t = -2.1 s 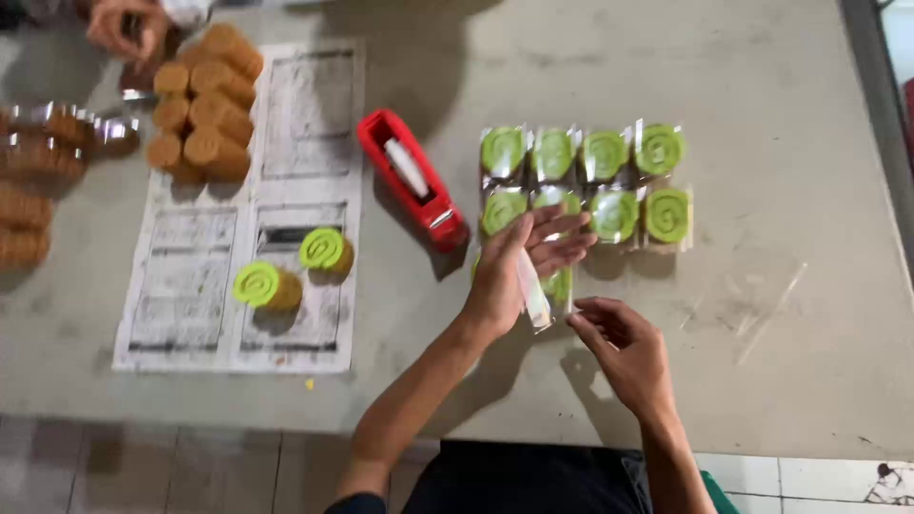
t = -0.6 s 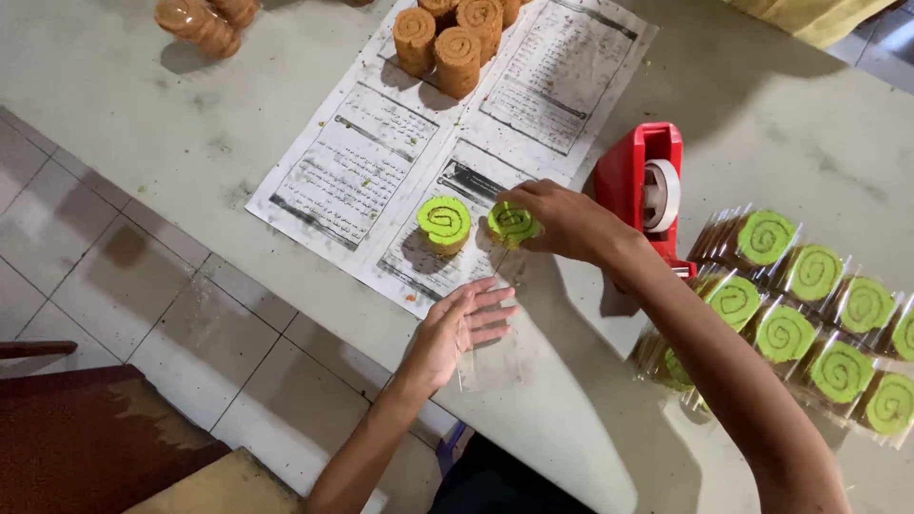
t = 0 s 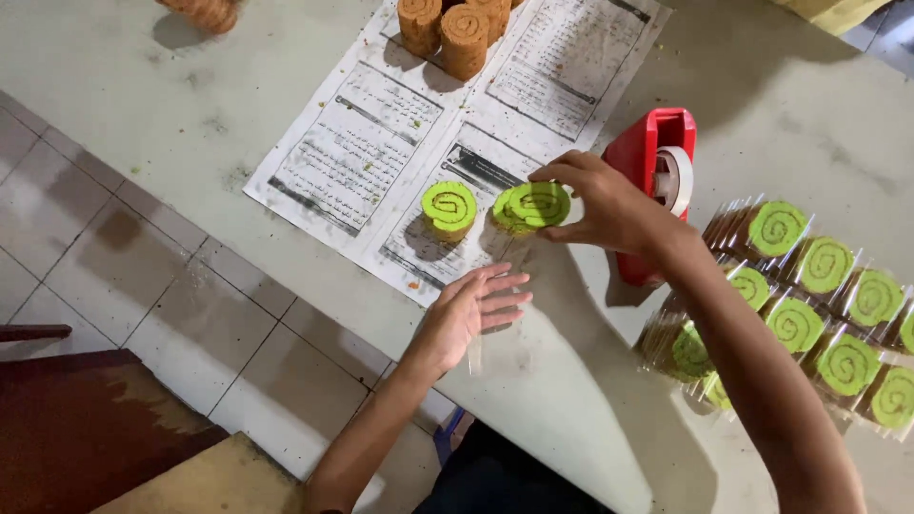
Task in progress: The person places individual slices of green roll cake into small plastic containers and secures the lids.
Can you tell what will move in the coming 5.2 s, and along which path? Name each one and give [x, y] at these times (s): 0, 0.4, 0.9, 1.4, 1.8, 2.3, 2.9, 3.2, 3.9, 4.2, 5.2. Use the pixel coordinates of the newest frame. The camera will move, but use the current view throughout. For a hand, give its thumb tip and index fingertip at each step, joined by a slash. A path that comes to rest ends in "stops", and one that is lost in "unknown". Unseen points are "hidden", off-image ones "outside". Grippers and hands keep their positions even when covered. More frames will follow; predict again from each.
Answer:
green roll cake slice: [538, 204] [528, 286] [541, 291] [552, 298] [558, 294] [585, 314] [595, 327] [609, 337] [625, 346] [629, 342] [629, 334]
clear plastic wrapper: [494, 331] [517, 323] [536, 326] [548, 329] [555, 312] [585, 313] [593, 316] [608, 326] [623, 336] stops
left hand: [481, 270]/[510, 263] [488, 244]/[531, 254] [510, 245]/[543, 256] [530, 257]/[555, 259] [543, 260]/[577, 255] [565, 279]/[593, 266] [580, 298]/[599, 269] [586, 303]/[615, 274] [618, 333]/[615, 282] [617, 327]/[619, 276] [634, 329]/[634, 272]
right hand: [545, 238]/[533, 176] [539, 318]/[515, 258] [549, 326]/[532, 270] [559, 333]/[544, 275] [568, 388]/[564, 354] [597, 332]/[604, 320] [598, 330]/[639, 280] [613, 336]/[647, 283] [652, 334]/[653, 318] [650, 354]/[646, 344] [641, 340]/[670, 297]

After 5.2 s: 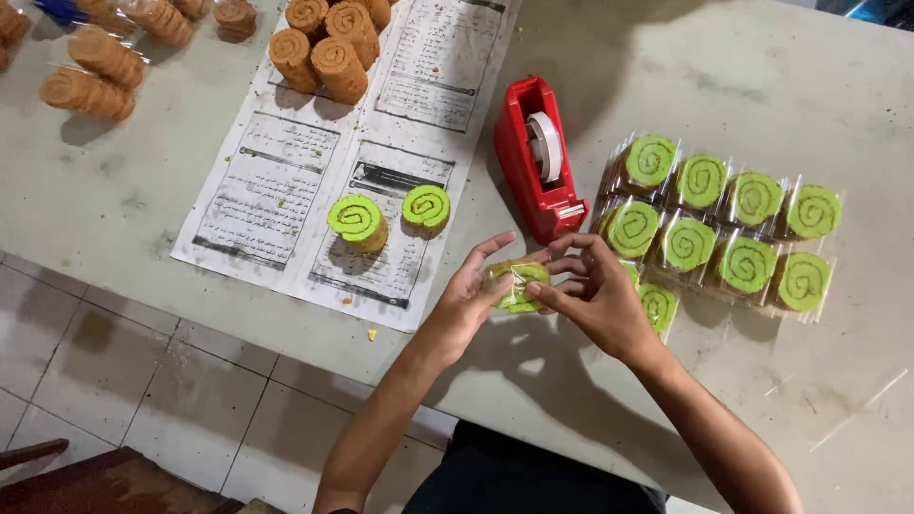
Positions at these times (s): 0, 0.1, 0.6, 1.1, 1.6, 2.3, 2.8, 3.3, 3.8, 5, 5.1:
green roll cake slice: [517, 284] [517, 284] [523, 273] [516, 268] [519, 273] [520, 274] [506, 251] stops
clear plastic wrapper: [517, 283] [517, 282] [523, 270] [518, 265] [520, 270] [520, 273] [507, 250] stops
left hand: [514, 278]/[514, 229] [511, 280]/[512, 228] [514, 282]/[521, 250] [511, 272]/[513, 250] [514, 273]/[515, 247] [513, 276]/[518, 250] [500, 253]/[502, 232] [498, 249]/[499, 229] [498, 254]/[498, 232] stops
right hand: [533, 288]/[552, 243] [534, 290]/[555, 243] [542, 277]/[561, 234] [540, 277]/[554, 233] [547, 265]/[551, 253] [546, 266]/[547, 263] [579, 180]/[583, 174] [574, 196]/[569, 205] [578, 201]/[578, 216] [566, 257]/[570, 245] [575, 263]/[572, 249]

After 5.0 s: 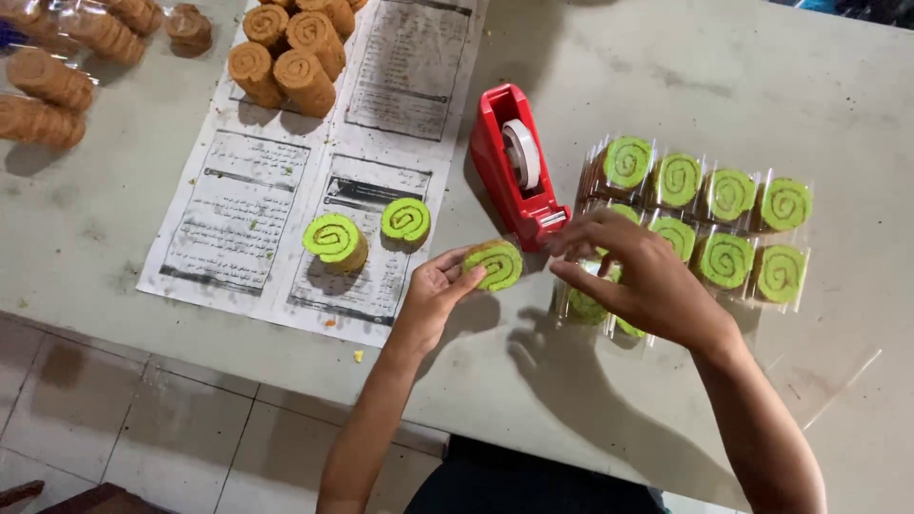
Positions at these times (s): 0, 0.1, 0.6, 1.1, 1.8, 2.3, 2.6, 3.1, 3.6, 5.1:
green roll cake slice: [493, 266] [493, 266] [514, 277] [519, 280] [521, 286] [508, 275] [542, 285] [650, 294] [651, 312] [646, 302]
clear plastic wrapper: [494, 264] [494, 265] [514, 276] [519, 278] [521, 285] [510, 274] [542, 285] [649, 296] [650, 312] [646, 303]
left hand: [486, 269]/[484, 245] [488, 270]/[487, 245] [512, 281]/[510, 258] [515, 285]/[514, 260] [518, 293]/[517, 267] [500, 281]/[498, 256] [529, 292]/[528, 266] [623, 320]/[624, 291] [564, 289]/[569, 284] [526, 275]/[533, 279]
right hand: [553, 272]/[556, 257] [562, 276]/[558, 261] [535, 315]/[524, 252] [526, 306]/[517, 281] [531, 322]/[516, 284] [549, 344]/[534, 314] [563, 316]/[577, 275] [675, 300]/[690, 285] [679, 316]/[688, 309] [859, 368]/[901, 378]

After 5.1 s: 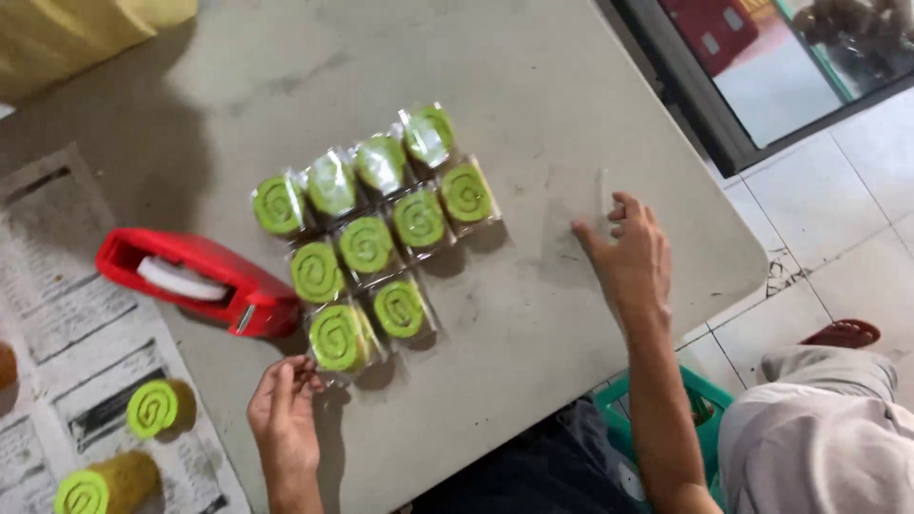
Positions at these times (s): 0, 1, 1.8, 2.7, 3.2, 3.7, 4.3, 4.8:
green roll cake slice: [151, 408] [151, 408] [151, 408] [151, 408] [151, 408] [153, 411] [140, 408] [238, 473]
clear plastic wrapper: [586, 228] [552, 222] [266, 407] [258, 500] [273, 499] [275, 491] [273, 485] [294, 464]
left hand: [288, 370]/[304, 362] [273, 387]/[286, 374] [224, 441]/[250, 393] outside/[163, 487] outside/[179, 486] outside/[186, 475] outside/[190, 470] [144, 511]/[203, 444]
right hand: [577, 221]/[614, 199] [546, 249]/[559, 211] [284, 459]/[246, 380] [221, 468]/[188, 440] [158, 449]/[85, 418] [163, 449]/[99, 432] [149, 450]/[80, 432] outside

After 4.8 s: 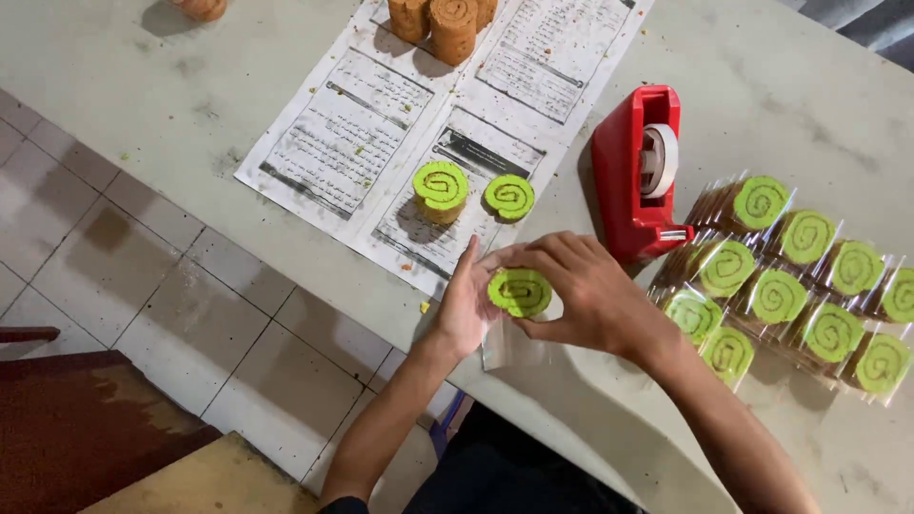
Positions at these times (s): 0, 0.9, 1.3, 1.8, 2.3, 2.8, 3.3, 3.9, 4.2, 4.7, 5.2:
green roll cake slice: [518, 291] [526, 287] [528, 289] [534, 304] [542, 312] [547, 319] [541, 311] [540, 308] [538, 307] [538, 301] [540, 291]
clear plastic wrapper: [514, 323] [526, 316] [530, 305] [538, 303] [546, 305] [552, 307] [546, 309] [545, 308] [542, 305] [542, 299] [545, 290]
left hand: [467, 239]/[521, 248] [507, 252]/[538, 252] [513, 253]/[546, 244] [521, 278]/[551, 260] [526, 285]/[547, 260] [547, 319]/[551, 264] [538, 305]/[540, 256] [539, 305]/[538, 253] [540, 309]/[536, 249] [534, 324]/[534, 257] [546, 301]/[545, 274]
right hand: [516, 322]/[506, 263] [529, 351]/[534, 267] [555, 352]/[554, 349] [551, 312]/[560, 303] [551, 316]/[588, 259] [563, 315]/[584, 248] [568, 315]/[561, 299] [562, 315]/[560, 304] [557, 314]/[581, 271] [560, 314]/[577, 266] [569, 304]/[588, 255]

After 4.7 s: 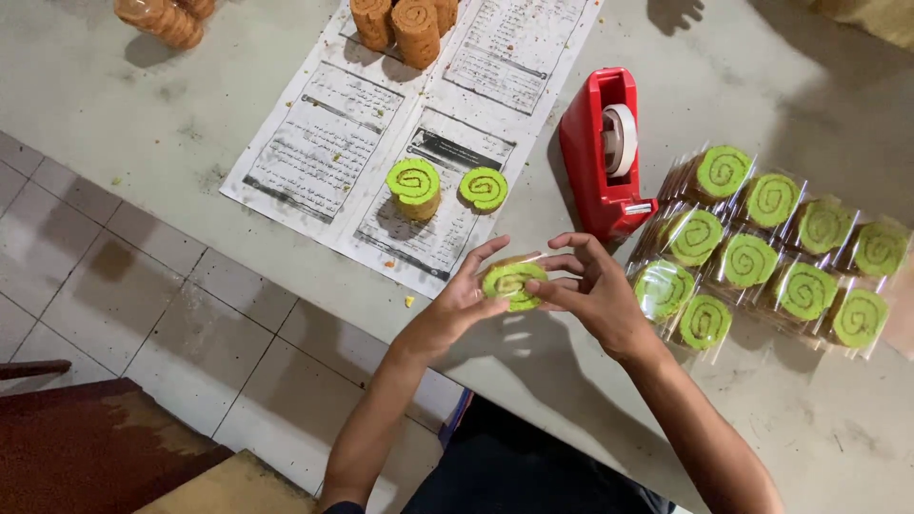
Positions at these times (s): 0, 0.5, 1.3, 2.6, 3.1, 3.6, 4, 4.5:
green roll cake slice: [514, 283] [515, 273] [542, 242] [543, 246] [544, 247] [572, 256] [613, 264] [618, 271]
clear plastic wrapper: [514, 278] [517, 270] [542, 241] [544, 245] [546, 246] [574, 255] [614, 261] [619, 268]
left hand: [504, 301]/[504, 239] [517, 280]/[517, 255] [543, 246]/[541, 231] [543, 246]/[540, 231] [545, 250]/[541, 235] [575, 260]/[572, 240] [613, 267]/[609, 249] [616, 274]/[614, 255]
right hand: [532, 291]/[547, 245] [539, 280]/[556, 234] [638, 189]/[635, 197] [631, 229]/[638, 247] [637, 231]/[639, 245] [629, 279]/[620, 263] [637, 288]/[636, 249] [635, 291]/[633, 257]

